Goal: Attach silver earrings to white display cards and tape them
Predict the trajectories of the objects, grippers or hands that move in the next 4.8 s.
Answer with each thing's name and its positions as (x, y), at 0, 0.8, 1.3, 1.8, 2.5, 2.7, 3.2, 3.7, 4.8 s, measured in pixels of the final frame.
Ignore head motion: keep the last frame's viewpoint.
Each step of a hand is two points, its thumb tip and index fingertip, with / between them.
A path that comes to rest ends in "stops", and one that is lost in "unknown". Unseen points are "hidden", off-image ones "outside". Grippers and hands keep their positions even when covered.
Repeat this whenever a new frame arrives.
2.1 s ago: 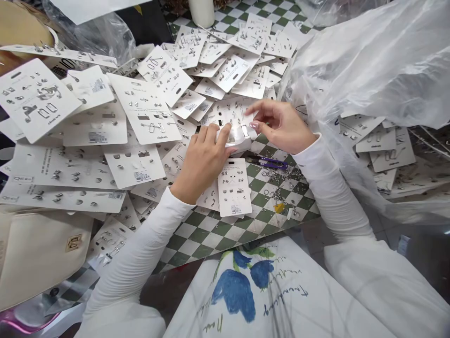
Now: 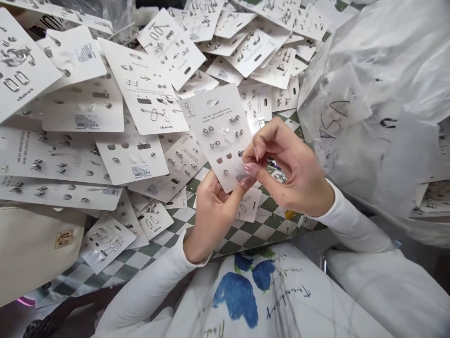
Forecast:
white earring display card: (221, 136) (222, 136) (215, 137) (204, 134) (216, 141) (216, 144) (202, 136) (240, 152) (263, 184)
left hand: (253, 177)/(244, 169) (236, 173)/(241, 168) (240, 177)/(239, 184) (229, 165)/(223, 155) (230, 171)/(233, 178) (233, 168)/(232, 170) (230, 164)/(221, 161) (237, 167)/(242, 167) (255, 146)/(251, 122)
right hand: (248, 168)/(263, 163) (249, 167)/(252, 170) (242, 167)/(230, 171) (259, 153)/(256, 121) (237, 168)/(245, 138) (240, 168)/(240, 128) (269, 108)/(266, 105) (254, 130)/(260, 129) (269, 121)/(273, 124)

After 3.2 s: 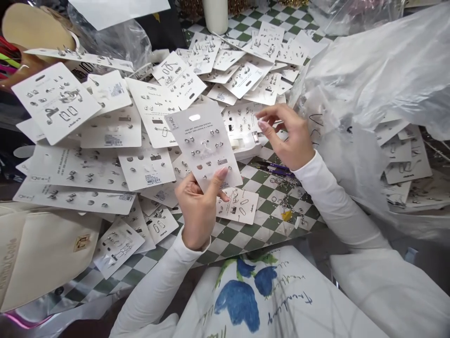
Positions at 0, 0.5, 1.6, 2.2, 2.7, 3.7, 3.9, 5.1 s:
white earring display card: (204, 147) (237, 159) (279, 191) stops
white earring display card: (234, 205) (234, 205) (234, 205) (234, 205) (234, 205) (206, 205) (240, 156) (229, 189)
left hand: (228, 169)/(220, 167) (233, 170)/(238, 171) (251, 154)/(246, 134) (249, 153)/(247, 134) (251, 153)/(249, 128) (246, 203)/(211, 164) (194, 237)/(224, 135) (243, 192)/(248, 175)
right hand: (258, 123)/(256, 121) (248, 140)/(253, 139) (261, 132)/(264, 135) (263, 135)/(268, 135) (264, 133)/(264, 137) (246, 180)/(233, 115) (259, 158)/(262, 86) (242, 177)/(243, 174)

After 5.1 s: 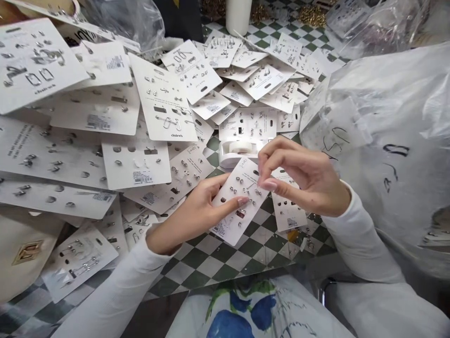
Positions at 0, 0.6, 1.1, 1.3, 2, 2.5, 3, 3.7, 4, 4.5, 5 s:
white earring display card: (238, 201) (237, 215) (235, 214) (235, 214) (235, 216) (235, 219) stops
left hand: (252, 206)/(258, 185) (247, 229)/(263, 200) (249, 227)/(264, 197) (248, 228)/(263, 199) (250, 225)/(267, 203) (253, 220)/(261, 207) (253, 220)/(258, 212) (251, 228)/(260, 215) (251, 229)/(259, 216) (256, 218)/(264, 212) (252, 226)/(263, 208)
right hand: (259, 189)/(261, 186) (252, 195)/(253, 202) (252, 196)/(252, 201) (252, 197)/(252, 200) (256, 200)/(255, 205) (257, 196)/(244, 193) (258, 200)/(246, 196) (261, 203)/(258, 198) (259, 202)/(257, 196) (262, 204)/(260, 200) (261, 201)/(261, 201)

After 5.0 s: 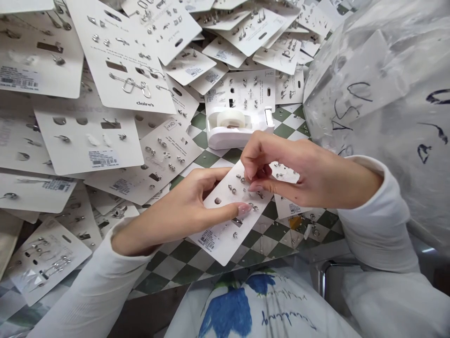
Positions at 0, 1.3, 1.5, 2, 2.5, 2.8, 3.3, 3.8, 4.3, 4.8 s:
white earring display card: (231, 209) (228, 207) (228, 207) (229, 204) (229, 207) (231, 204) (236, 200) (233, 201) (234, 201) (232, 197)
left hand: (247, 213)/(259, 191) (250, 200)/(253, 199) (248, 198)/(251, 202) (248, 202)/(251, 196) (249, 203)/(249, 197) (252, 204)/(257, 189) (254, 209)/(260, 195) (254, 197)/(255, 199) (252, 194)/(259, 177) (250, 194)/(259, 179)
right hand: (256, 183)/(255, 181) (255, 181)/(253, 183) (255, 185)/(254, 187) (256, 178)/(256, 187) (255, 176)/(253, 183) (261, 174)/(262, 176) (258, 177)/(254, 180) (258, 174)/(251, 184) (246, 152)/(254, 146) (246, 176)/(254, 185)

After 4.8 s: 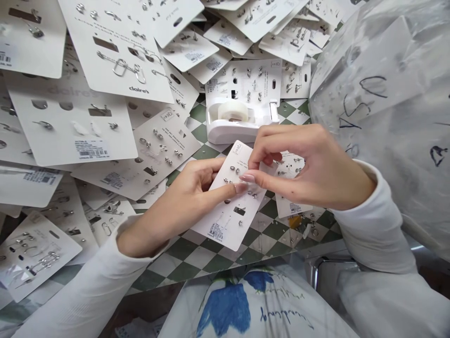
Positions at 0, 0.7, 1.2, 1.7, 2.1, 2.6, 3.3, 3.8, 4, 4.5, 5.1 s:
white earring display card: (233, 195) (231, 198) (230, 196) (232, 196) (232, 199) (231, 206) (238, 200) (246, 182) (244, 176) (252, 186) (256, 186)
left hand: (251, 192)/(262, 177) (254, 191)/(258, 175) (254, 190)/(258, 170) (250, 187)/(259, 177) (253, 189)/(262, 176) (255, 208)/(271, 181) (256, 200)/(259, 193) (257, 197)/(256, 197) (260, 184)/(249, 188) (258, 195)/(235, 211) (240, 160)/(253, 113)
right hand: (248, 173)/(257, 183) (252, 184)/(264, 190) (246, 179)/(260, 184) (243, 175)/(248, 182) (248, 174)/(253, 182) (252, 180)/(276, 172) (246, 181)/(260, 184) (247, 174)/(270, 169) (248, 165)/(264, 156) (271, 94)/(269, 103) (269, 100)/(270, 108)

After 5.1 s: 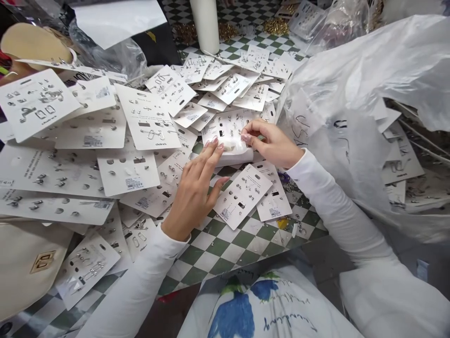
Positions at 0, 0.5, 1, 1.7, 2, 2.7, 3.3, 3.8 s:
white earring display card: (243, 196) (243, 196) (243, 196) (243, 196) (243, 196) (233, 170) (206, 158) (210, 160)
left hand: (228, 178)/(229, 148) (226, 177)/(233, 146) (228, 177)/(235, 146) (227, 175)/(238, 148) (240, 191)/(225, 178) (233, 185)/(229, 171) (219, 184)/(211, 167) (220, 186)/(219, 174)
right hand: (243, 135)/(244, 140) (253, 137)/(253, 127) (258, 138)/(263, 122) (260, 143)/(264, 128) (266, 118)/(272, 112) (234, 156)/(253, 119) (223, 177)/(234, 169) (220, 178)/(232, 171)

